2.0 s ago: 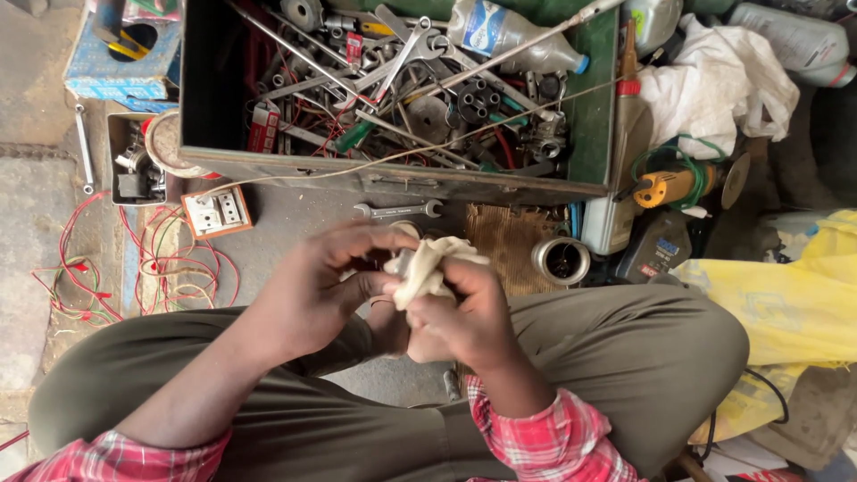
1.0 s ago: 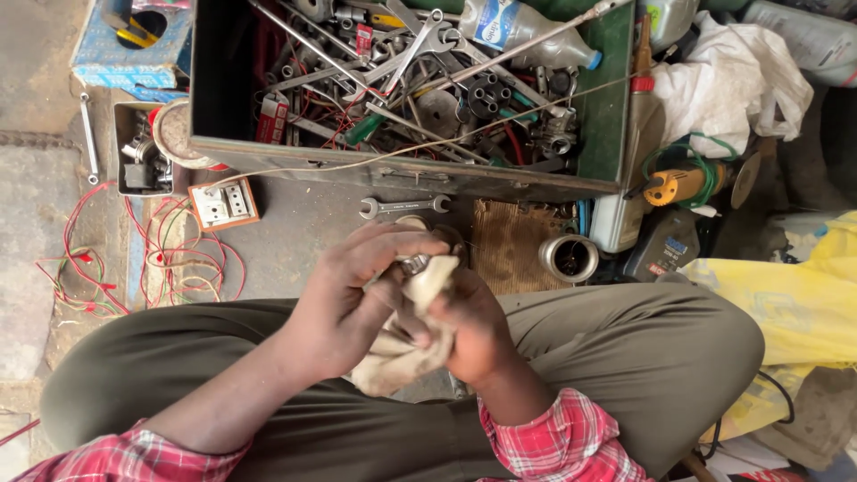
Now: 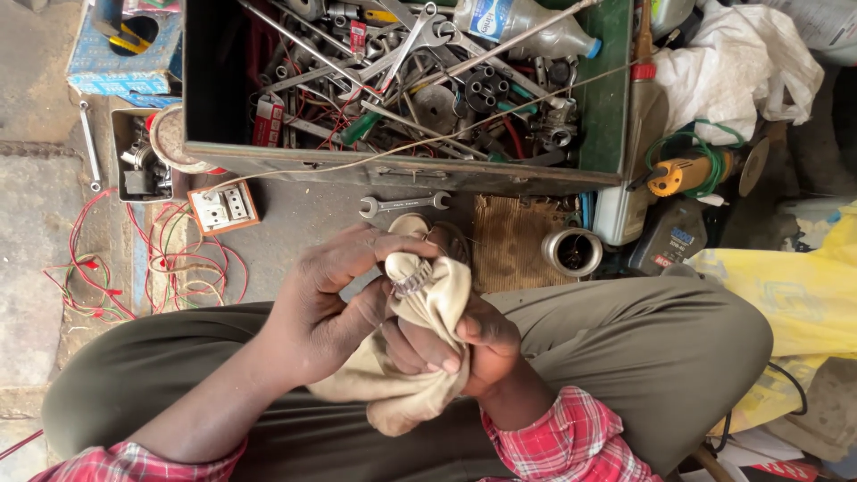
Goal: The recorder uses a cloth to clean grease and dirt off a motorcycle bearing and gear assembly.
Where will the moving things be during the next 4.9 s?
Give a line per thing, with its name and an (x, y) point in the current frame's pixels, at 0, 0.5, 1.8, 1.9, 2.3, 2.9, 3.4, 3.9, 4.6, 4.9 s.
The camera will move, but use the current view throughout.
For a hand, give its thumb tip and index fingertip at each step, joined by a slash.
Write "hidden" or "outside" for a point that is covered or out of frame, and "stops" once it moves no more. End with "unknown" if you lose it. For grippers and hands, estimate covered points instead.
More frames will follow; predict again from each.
cream cleaning cloth: (426, 328) (409, 302) (414, 284) (406, 330) (414, 283) (394, 337) (420, 361) (408, 340) (409, 343) (462, 276)
small metal needle bearing: (411, 277) (406, 273) (399, 274) (400, 272) (407, 265) (411, 275) (433, 284) (426, 275) (417, 273) (429, 274)
left hand: (396, 292)/(423, 251) (389, 289)/(411, 250) (373, 289)/(399, 254) (375, 305)/(409, 280) (393, 285)/(397, 255) (395, 290)/(421, 243) (417, 299)/(449, 241) (414, 282)/(430, 211) (406, 281)/(428, 209) (429, 299)/(444, 282)
right hand: (469, 327)/(402, 307) (397, 329)/(385, 301) (398, 317)/(392, 298) (429, 324)/(401, 308) (383, 313)/(383, 277) (385, 366)/(376, 299) (401, 360)/(403, 307) (401, 350)/(392, 290) (387, 348)/(391, 299) (378, 348)/(375, 322)

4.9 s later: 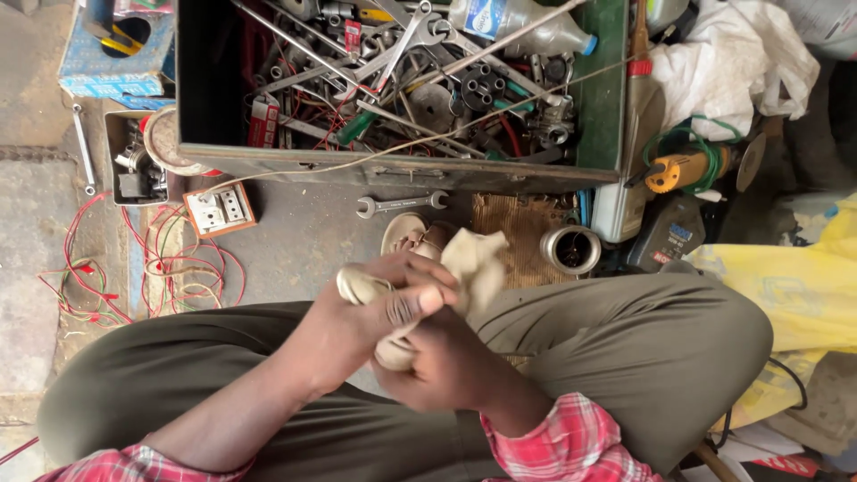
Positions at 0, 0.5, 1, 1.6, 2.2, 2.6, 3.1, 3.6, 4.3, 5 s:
cream cleaning cloth: (462, 272) (413, 341) (396, 357) (424, 364) (422, 337) (443, 268) (422, 279) (416, 281) (377, 326) (422, 287)
small metal needle bearing: (428, 271) (442, 273) (387, 263) (294, 245) (355, 275) (356, 241) (386, 237) (390, 241) (380, 276) (395, 249)
left hand: (428, 297)/(443, 279) (411, 278)/(420, 228) (430, 304)/(452, 299) (359, 267)/(374, 211) (409, 284)/(410, 250) (370, 258)/(384, 197) (372, 240)/(387, 211) (390, 267)/(383, 251) (369, 246)/(386, 265) (400, 273)/(408, 264)
right hand: (377, 346)/(374, 320) (412, 370)/(402, 301) (375, 378)/(354, 313) (395, 400)/(352, 303) (464, 391)/(379, 309) (425, 294)/(425, 238) (400, 326)/(397, 279) (389, 334)/(393, 282) (353, 370)/(355, 324) (374, 335)/(382, 300)

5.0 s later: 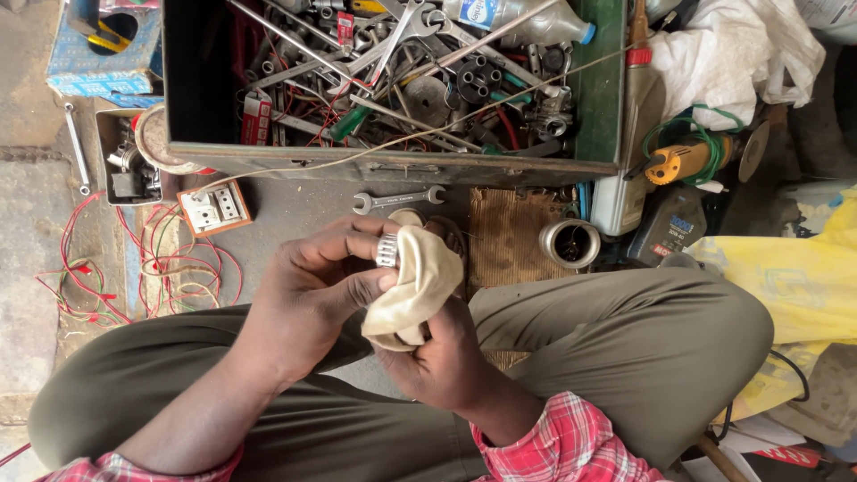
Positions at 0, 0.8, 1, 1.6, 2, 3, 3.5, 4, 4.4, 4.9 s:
cream cleaning cloth: (416, 288) (409, 316) (387, 285) (437, 329) (392, 294) (399, 305) (409, 293) (409, 294) (407, 294) (437, 355)
small metal needle bearing: (387, 250) (384, 259) (389, 259) (405, 260) (406, 265) (408, 278) (412, 272) (414, 272) (410, 270) (373, 229)
left hand: (393, 275)/(401, 265) (385, 279)/(404, 249) (372, 248)/(382, 250) (393, 284)/(414, 217) (388, 281)/(393, 216) (391, 296)/(414, 206) (407, 290)/(395, 187) (406, 279)/(407, 185) (405, 289)/(400, 188) (361, 259)/(378, 188)
right hand: (368, 338)/(376, 302) (405, 339)/(401, 267) (367, 324)/(378, 287) (500, 301)/(396, 304) (375, 321)/(378, 288) (367, 359)/(368, 311) (372, 327)/(385, 276) (374, 323)/(379, 296) (374, 326)/(373, 303) (500, 343)/(418, 326)

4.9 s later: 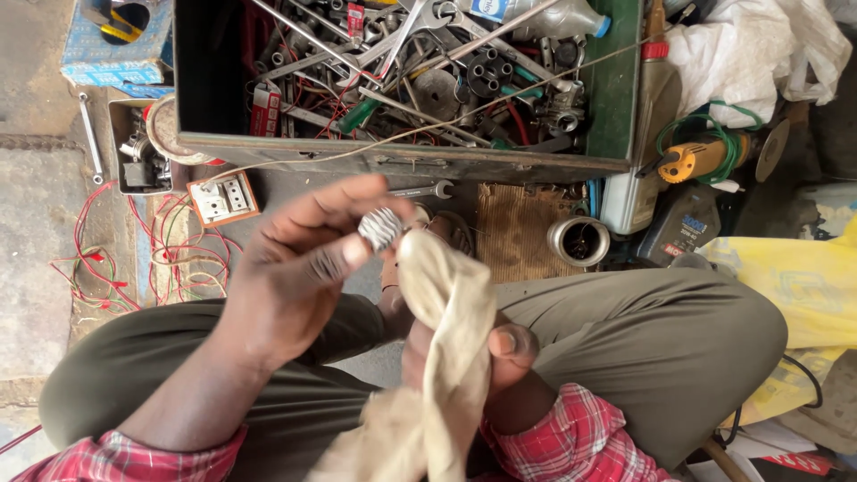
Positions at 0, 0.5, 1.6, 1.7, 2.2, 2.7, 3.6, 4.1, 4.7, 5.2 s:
cream cleaning cloth: (442, 355) (413, 275) (405, 321) (404, 293) (392, 309) (385, 325) (424, 283) (395, 312) (394, 270) (355, 383)
small metal needle bearing: (380, 228) (374, 233) (429, 239) (419, 252) (428, 266) (420, 270) (404, 277) (397, 267) hidden hidden
left hand: (368, 256)/(386, 186) (375, 247)/(373, 251) (401, 278)/(396, 173) (396, 272)/(394, 187) (402, 292)/(418, 210) (411, 275)/(432, 223) (386, 278)/(416, 210) (383, 271)/(414, 201) (438, 310)/(445, 255) (420, 320)/(461, 300)
right hand: (505, 344)/(423, 326) (388, 328)/(388, 272) (449, 305)/(421, 266) (397, 309)/(401, 267) (394, 317)/(394, 286) (385, 317)/(395, 292) (388, 310)/(395, 273) (380, 366)/(379, 288) (391, 326)/(386, 290) (387, 391)/(367, 313)

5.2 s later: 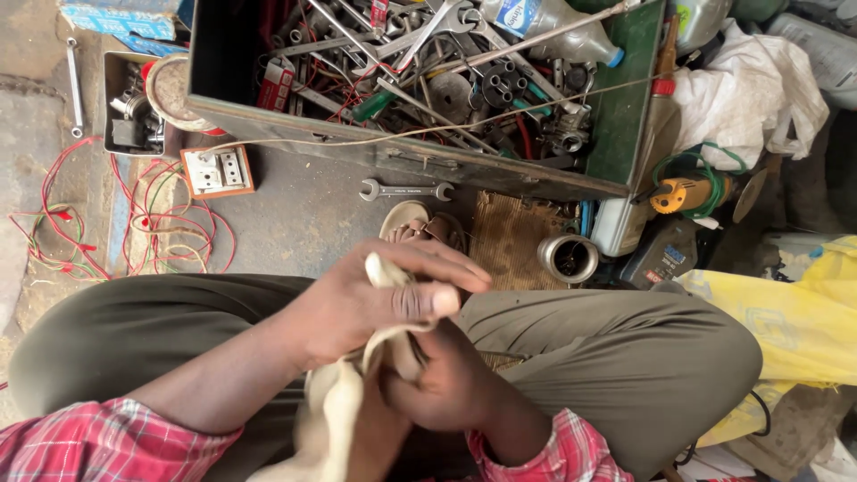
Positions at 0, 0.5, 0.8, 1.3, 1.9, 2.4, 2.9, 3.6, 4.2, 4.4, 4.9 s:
cream cleaning cloth: (355, 375) (371, 341) (385, 378) (412, 273) (382, 305) (394, 338) (417, 267) (403, 274) (482, 254) (468, 217) (433, 235)
small metal needle bearing: hidden (423, 249) (417, 245) (408, 240) (375, 257) (394, 244) (413, 232) (406, 230) (418, 251) hidden hidden
left hand: (447, 318)/(480, 301) (408, 252)/(445, 221) (437, 308)/(445, 272) (402, 250)/(429, 214) (392, 218)/(427, 220) (422, 279)/(421, 252) (399, 239)/(424, 210) (400, 235)/(427, 202) (418, 265)/(414, 245) (427, 299)/(433, 281) (406, 267)/(408, 256)
right hand: (386, 386)/(374, 304) (400, 306)/(406, 269) (429, 409)/(394, 370) (394, 309)/(403, 256) (368, 347)/(362, 315) (400, 377)/(380, 325) (399, 304)/(406, 272) (379, 308)/(383, 282) (552, 305)/(482, 215) (451, 265)/(433, 219) (455, 270)/(431, 220)

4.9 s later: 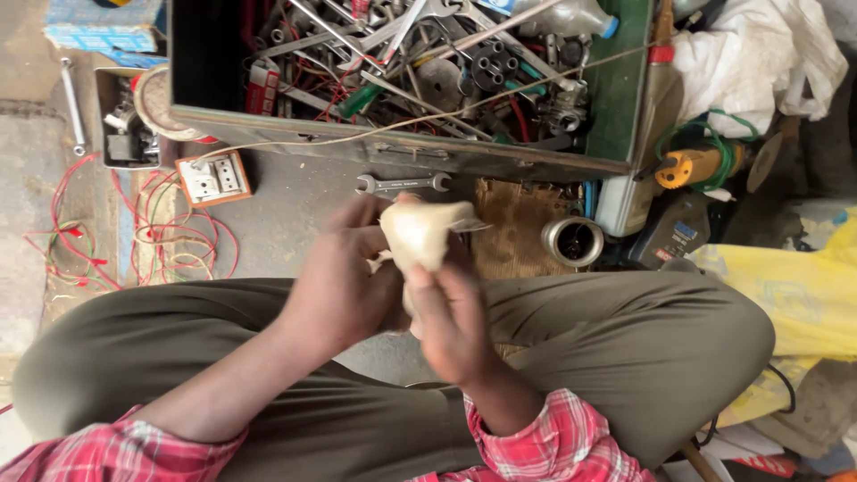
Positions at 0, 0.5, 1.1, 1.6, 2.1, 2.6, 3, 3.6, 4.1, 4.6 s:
cream cleaning cloth: (424, 234) (425, 236) (433, 247) (441, 241) (452, 243) (436, 263) (443, 243) (423, 222) (442, 234) (449, 235)
small metal needle bearing: hidden hidden hidden hidden hidden hidden hidden hidden (442, 268) (440, 247)
left hand: (401, 268)/(402, 256) (403, 249)/(397, 237) (408, 252)/(406, 252) (414, 270)/(424, 259) (434, 280)/(430, 273) (422, 296)/(423, 293) (419, 258)/(422, 249) (409, 250)/(420, 237) (424, 285)/(438, 249) (423, 281)/(434, 261)
right hand: (447, 269)/(423, 219) (395, 296)/(412, 227) (391, 304)/(415, 260) (410, 304)/(429, 241) (437, 296)/(451, 252) (444, 296)/(441, 251) (408, 296)/(426, 257) (433, 279)/(433, 243) (453, 287)/(464, 227) (464, 267)/(462, 228)

